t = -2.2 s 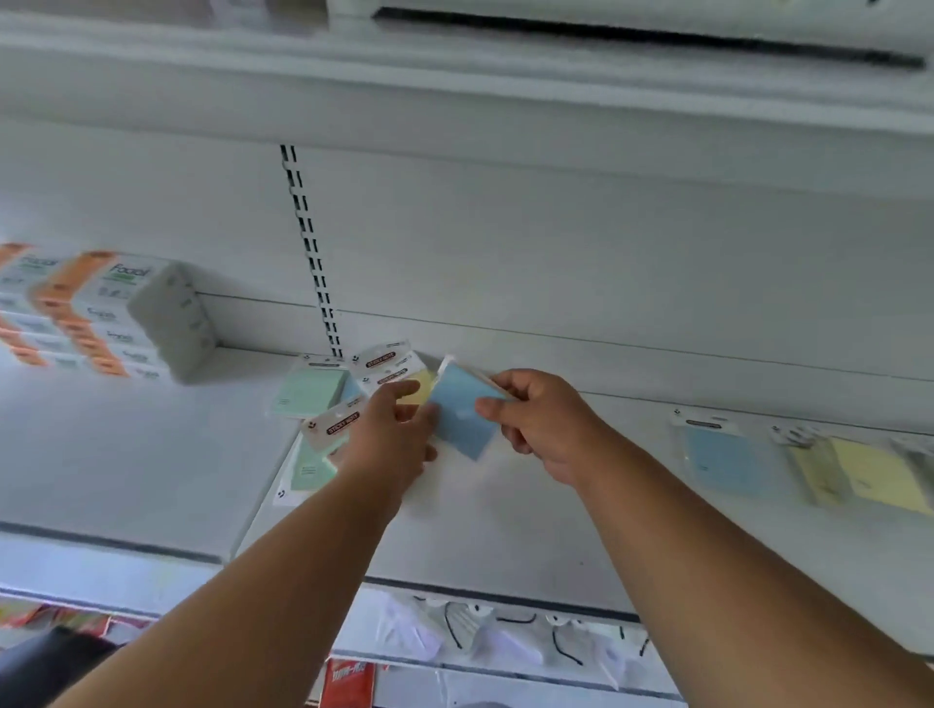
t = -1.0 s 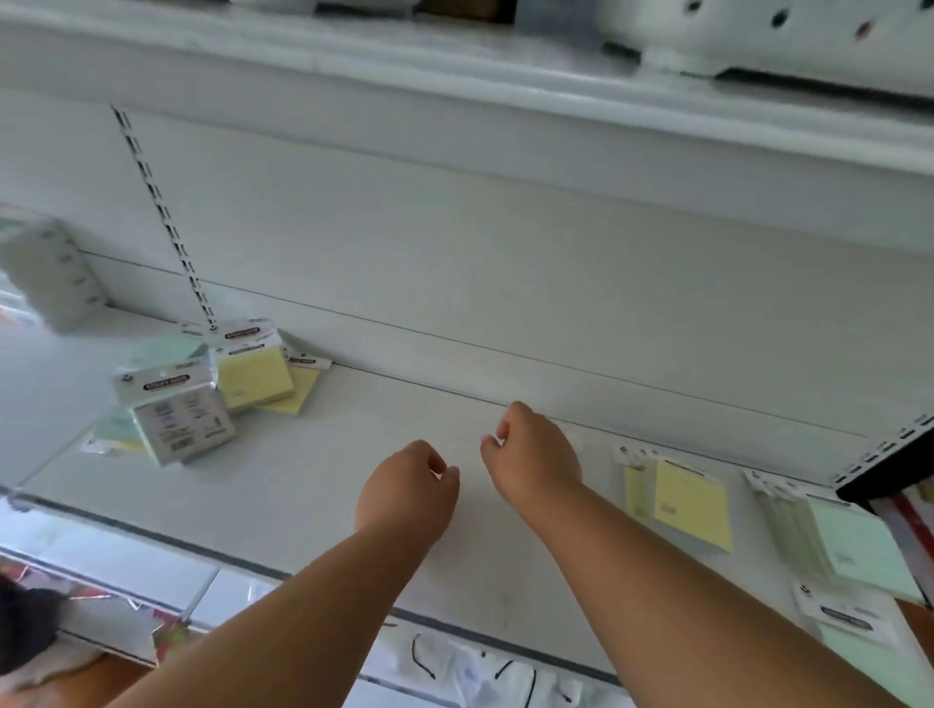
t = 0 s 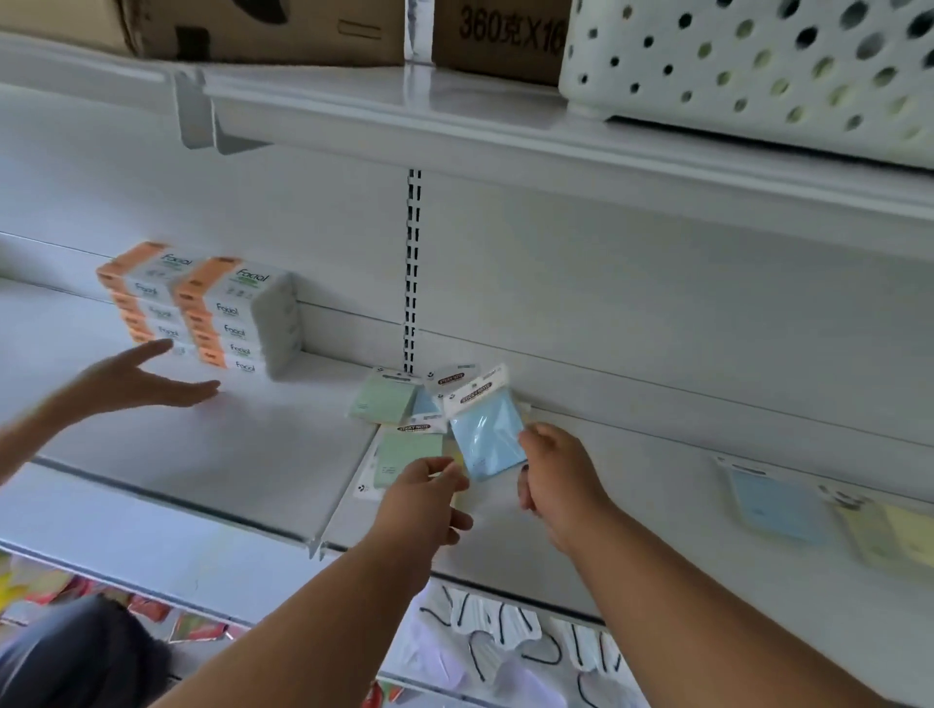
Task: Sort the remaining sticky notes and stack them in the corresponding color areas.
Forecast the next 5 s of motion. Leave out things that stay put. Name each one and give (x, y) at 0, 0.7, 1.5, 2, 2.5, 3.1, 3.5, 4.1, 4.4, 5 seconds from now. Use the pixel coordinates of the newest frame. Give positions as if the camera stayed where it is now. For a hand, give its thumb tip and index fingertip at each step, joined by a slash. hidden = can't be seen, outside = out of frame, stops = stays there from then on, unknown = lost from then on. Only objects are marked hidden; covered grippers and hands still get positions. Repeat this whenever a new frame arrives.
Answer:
blue sticky note pack: (486, 428) (734, 536) (803, 599) (817, 605) stops
yellow sticky note pack: (485, 417) (485, 417) (485, 417) (485, 417) (498, 426) (832, 554) outside stops
green sticky note pack: (407, 454) (407, 454) (407, 454) (407, 454) (407, 454) (407, 454) (407, 454) (407, 454) (407, 454) (432, 459)
left hand: (454, 473)/(459, 466) (727, 540)/(709, 535) (794, 607)/(766, 599) (522, 503)/(517, 509) (478, 444)/(482, 435) (820, 572)/(803, 539) outside (821, 617)/(786, 593) (513, 537)/(488, 513) (409, 479)/(409, 469)
right hand: (525, 438)/(514, 454) (776, 530)/(785, 548) (837, 591)/(855, 594) (548, 466)/(560, 461) (515, 439)/(527, 439) (868, 557)/(870, 563) outside (829, 556)/(837, 552) (551, 502)/(557, 504) (446, 451)/(446, 457)

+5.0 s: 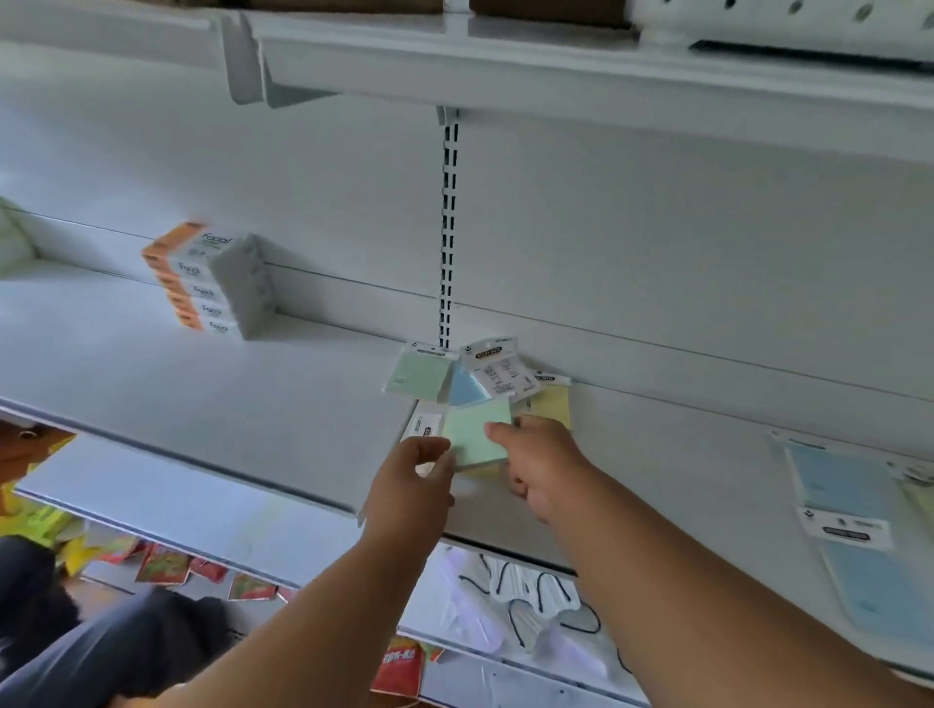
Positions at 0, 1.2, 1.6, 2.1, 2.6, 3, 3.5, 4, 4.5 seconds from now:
green sticky note pack: (473, 432) outside outside stops
yellow sticky note pack: (485, 467) (485, 467) (485, 467) (485, 467) (455, 443) (464, 461) (724, 517) outside hidden
left hand: (452, 452)/(451, 442) outside outside (733, 541)/(714, 528) (434, 478)/(427, 463) (436, 473)/(427, 453) (684, 525)/(684, 523) outside outside
right hand: (487, 424)/(486, 431) outside outside (785, 495)/(789, 497) (472, 452)/(476, 422) (487, 448)/(501, 446) (762, 488)/(779, 514) outside outside

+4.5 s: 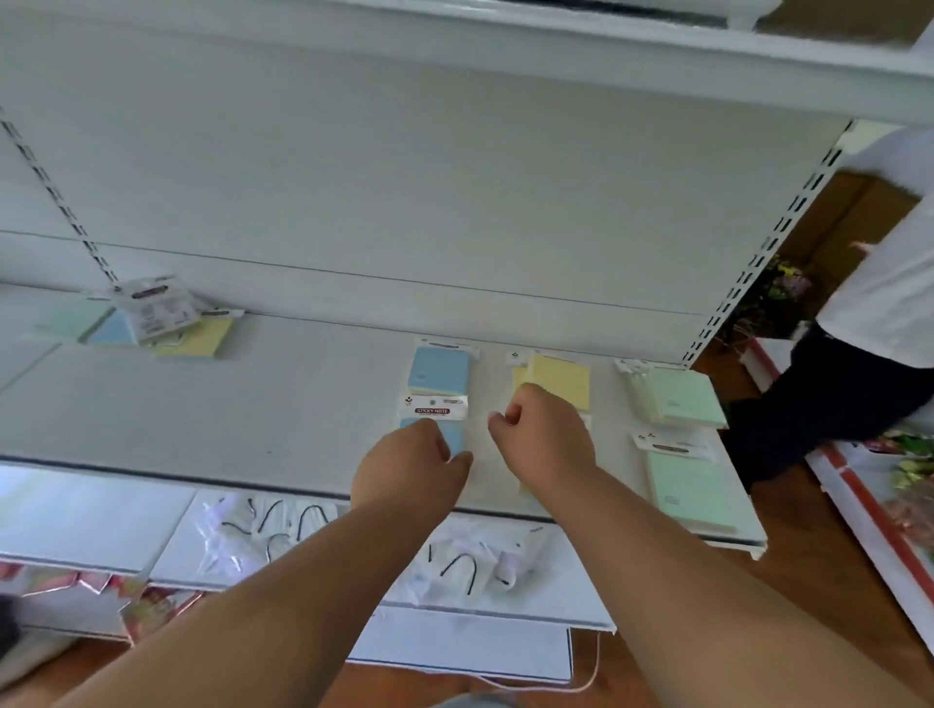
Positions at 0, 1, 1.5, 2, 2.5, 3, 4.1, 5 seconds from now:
green sticky note pack: (156, 307) (136, 302) (138, 326) (382, 401) (699, 479) (666, 488) hidden hidden
green sticky note pack: (72, 317) (72, 317) (72, 317) hidden hidden hidden (56, 315) (105, 348)
left hand: (464, 443)/(443, 454) (64, 362)/(73, 362) (108, 346)/(115, 356) (352, 404)/(343, 420) (674, 473)/(649, 462) (638, 460)/(616, 452) outside (59, 379)/(50, 354)
right hand: (496, 410)/(512, 419) (133, 326)/(150, 313) (163, 311)/(163, 338) (407, 376)/(414, 384) (717, 455)/(738, 480) (656, 423)/(670, 430) (71, 345)/(75, 334) (133, 339)/(138, 351)

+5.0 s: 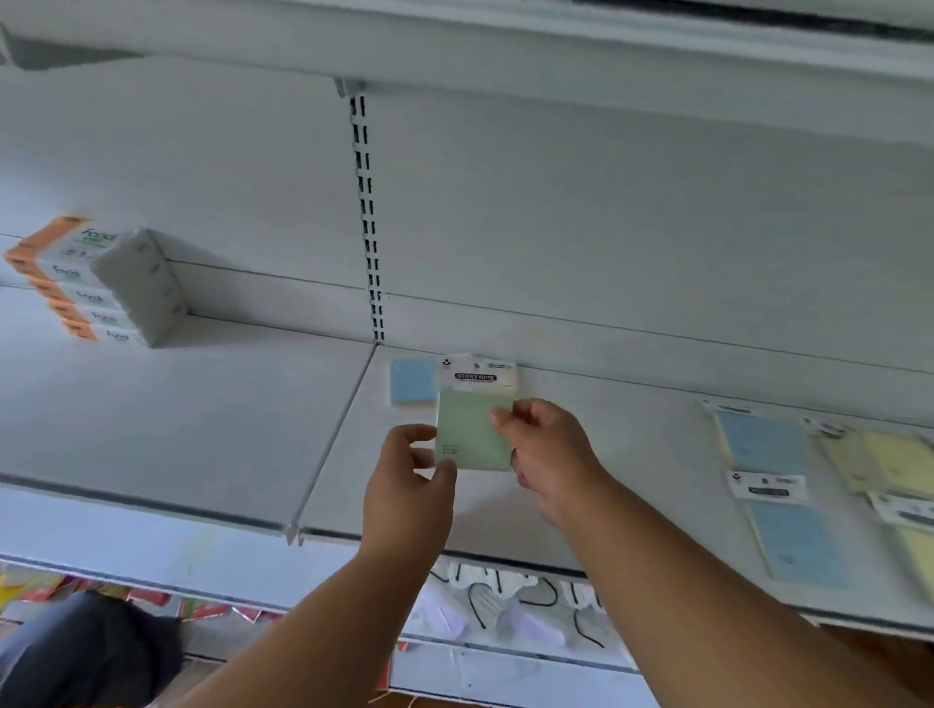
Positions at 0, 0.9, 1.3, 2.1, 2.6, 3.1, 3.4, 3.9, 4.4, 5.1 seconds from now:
green sticky note pack: (476, 423) outside outside stops
yellow sticky note pack: (495, 392) (495, 392) (495, 392) (495, 392) (543, 414) (854, 528) outside outside stops
blue sticky note pack: (413, 380) (413, 380) (413, 380) (413, 380) (413, 380) (413, 380) (413, 380) (413, 380) (413, 380) (461, 392)
left hand: (446, 460)/(439, 433) outside outside (494, 425)/(461, 393) (519, 431)/(516, 425) (838, 546)/(823, 527) outside outside/(922, 561) (545, 479)/(525, 463) (433, 401)/(441, 402)
right hand: (493, 412)/(498, 425) outside outside (534, 411)/(532, 416) (564, 418)/(566, 430) (885, 529)/(885, 517) outside outside (583, 448)/(598, 460) (487, 397)/(488, 401)

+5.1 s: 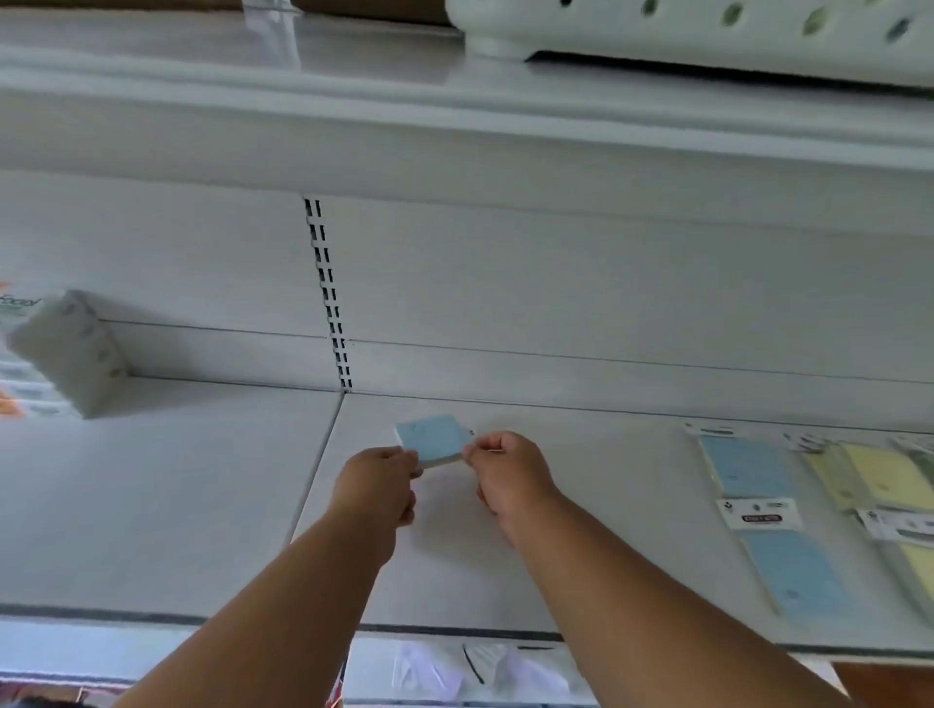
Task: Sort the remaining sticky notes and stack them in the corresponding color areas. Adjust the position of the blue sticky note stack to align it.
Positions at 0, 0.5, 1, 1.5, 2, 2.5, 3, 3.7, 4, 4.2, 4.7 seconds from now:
blue sticky note pack: (744, 464) (744, 464) (744, 464) (744, 464) (744, 464) (705, 443) (545, 459) (529, 474) (527, 457) (524, 462) (508, 441)
blue sticky note pack: (436, 439) (733, 542) (793, 562) (804, 567) stops
left hand: (407, 457)/(416, 457) (723, 568)/(708, 554) (819, 586)/(779, 572) (799, 602)/(765, 573) (736, 521)/(709, 496) (697, 460)/(698, 454) (515, 483)/(518, 468) (490, 486)/(499, 499) (492, 466)/(495, 457) (489, 476)/(488, 475) (474, 439)/(472, 447)
right hand: (464, 446)/(466, 450) (758, 519)/(763, 538) (813, 529)/(847, 506) (851, 541)/(846, 533) (822, 488)/(815, 492) (748, 452)/(738, 448) (580, 470)/(580, 448) (568, 485)/(558, 481) (565, 468)/(557, 461) (559, 474)/(553, 480) (540, 440)/(540, 461)

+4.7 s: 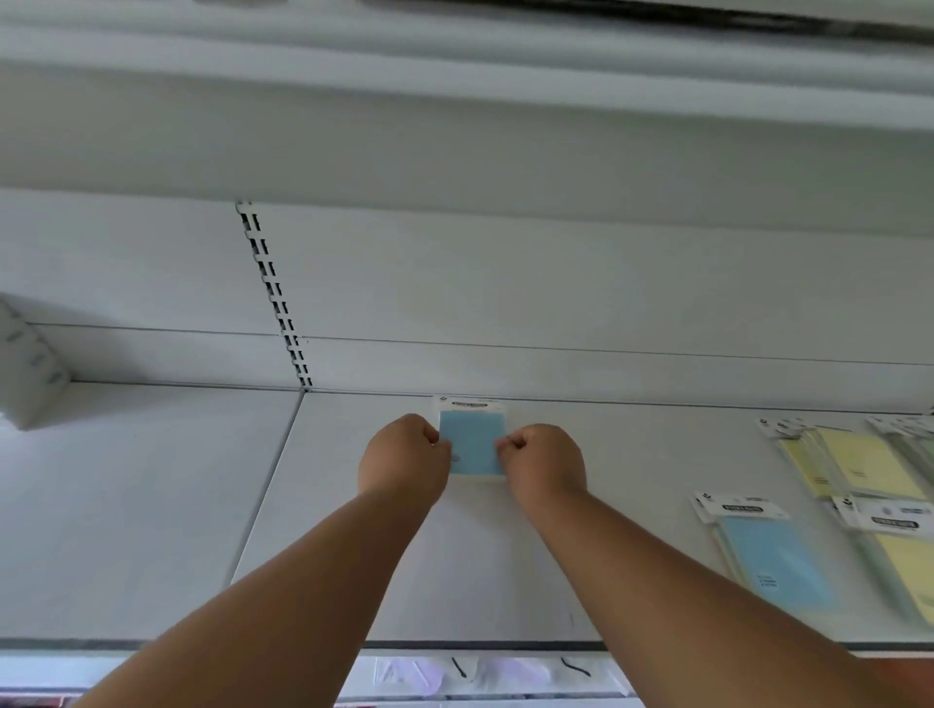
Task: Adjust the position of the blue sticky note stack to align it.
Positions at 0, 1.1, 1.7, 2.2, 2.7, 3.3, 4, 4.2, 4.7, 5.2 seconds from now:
blue sticky note pack: (471, 438) (497, 442) stops
blue sticky note pack: (773, 556) (773, 556) (773, 556) (773, 556) (773, 556) (748, 549) (716, 541) (631, 540) (532, 556) (519, 564)
left hand: (434, 438)/(433, 446) (469, 472)/(451, 456) (443, 456)/(444, 439) (465, 453)/(464, 437) (469, 475)/(465, 453) (664, 544)/(668, 526) (690, 560)/(709, 542) (596, 567)/(606, 550) (488, 573)/(487, 548) (463, 584)/(455, 548)
right hand: (504, 436)/(506, 458) (527, 474)/(541, 484) (548, 458)/(551, 463) (529, 449)/(529, 443) (551, 465)/(555, 464) (735, 516)/(720, 495) (744, 533)/(735, 508) (659, 542)/(670, 539) (565, 573)/(564, 552) (565, 588)/(592, 616)

